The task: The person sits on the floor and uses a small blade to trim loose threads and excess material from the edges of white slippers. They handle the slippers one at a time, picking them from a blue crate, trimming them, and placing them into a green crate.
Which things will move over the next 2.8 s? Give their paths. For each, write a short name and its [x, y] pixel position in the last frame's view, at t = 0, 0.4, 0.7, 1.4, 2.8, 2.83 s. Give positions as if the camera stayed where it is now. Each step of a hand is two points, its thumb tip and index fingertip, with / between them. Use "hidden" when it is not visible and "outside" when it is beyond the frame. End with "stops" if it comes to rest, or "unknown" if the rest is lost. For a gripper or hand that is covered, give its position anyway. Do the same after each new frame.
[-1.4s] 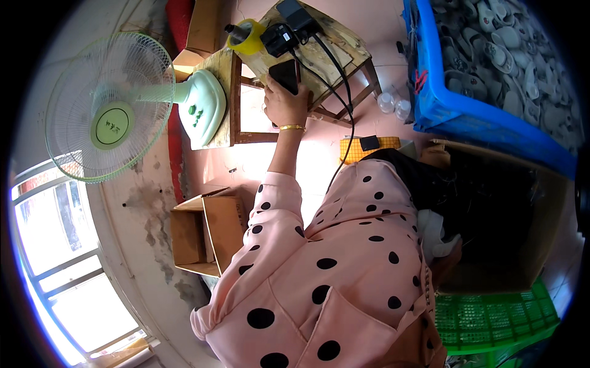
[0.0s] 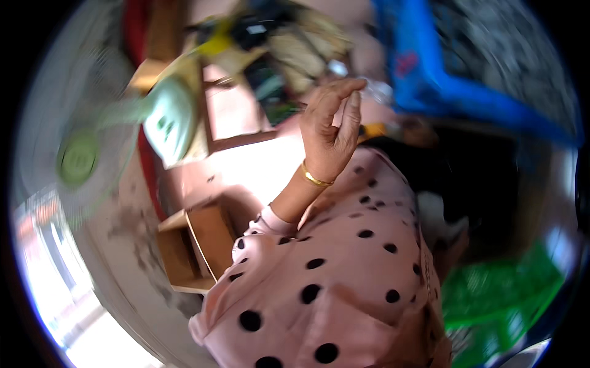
white slipper upper with cartoon print: [435, 219] [465, 233] [474, 246] [487, 231] [461, 215] [461, 215]
small metal thread snips: hidden [482, 247] [486, 258] [503, 249] [454, 253] [454, 252]
left hand: [358, 100]/[358, 83] [453, 238]/[463, 229] [469, 245]/[471, 237] [500, 219]/[497, 219] [439, 226]/[458, 211] [440, 229]/[456, 216]
right hand: [462, 224]/[458, 216] [481, 236]/[472, 236] [489, 242]/[494, 245] [500, 238]/[493, 233] [454, 237]/[465, 236] [453, 238]/[464, 236]

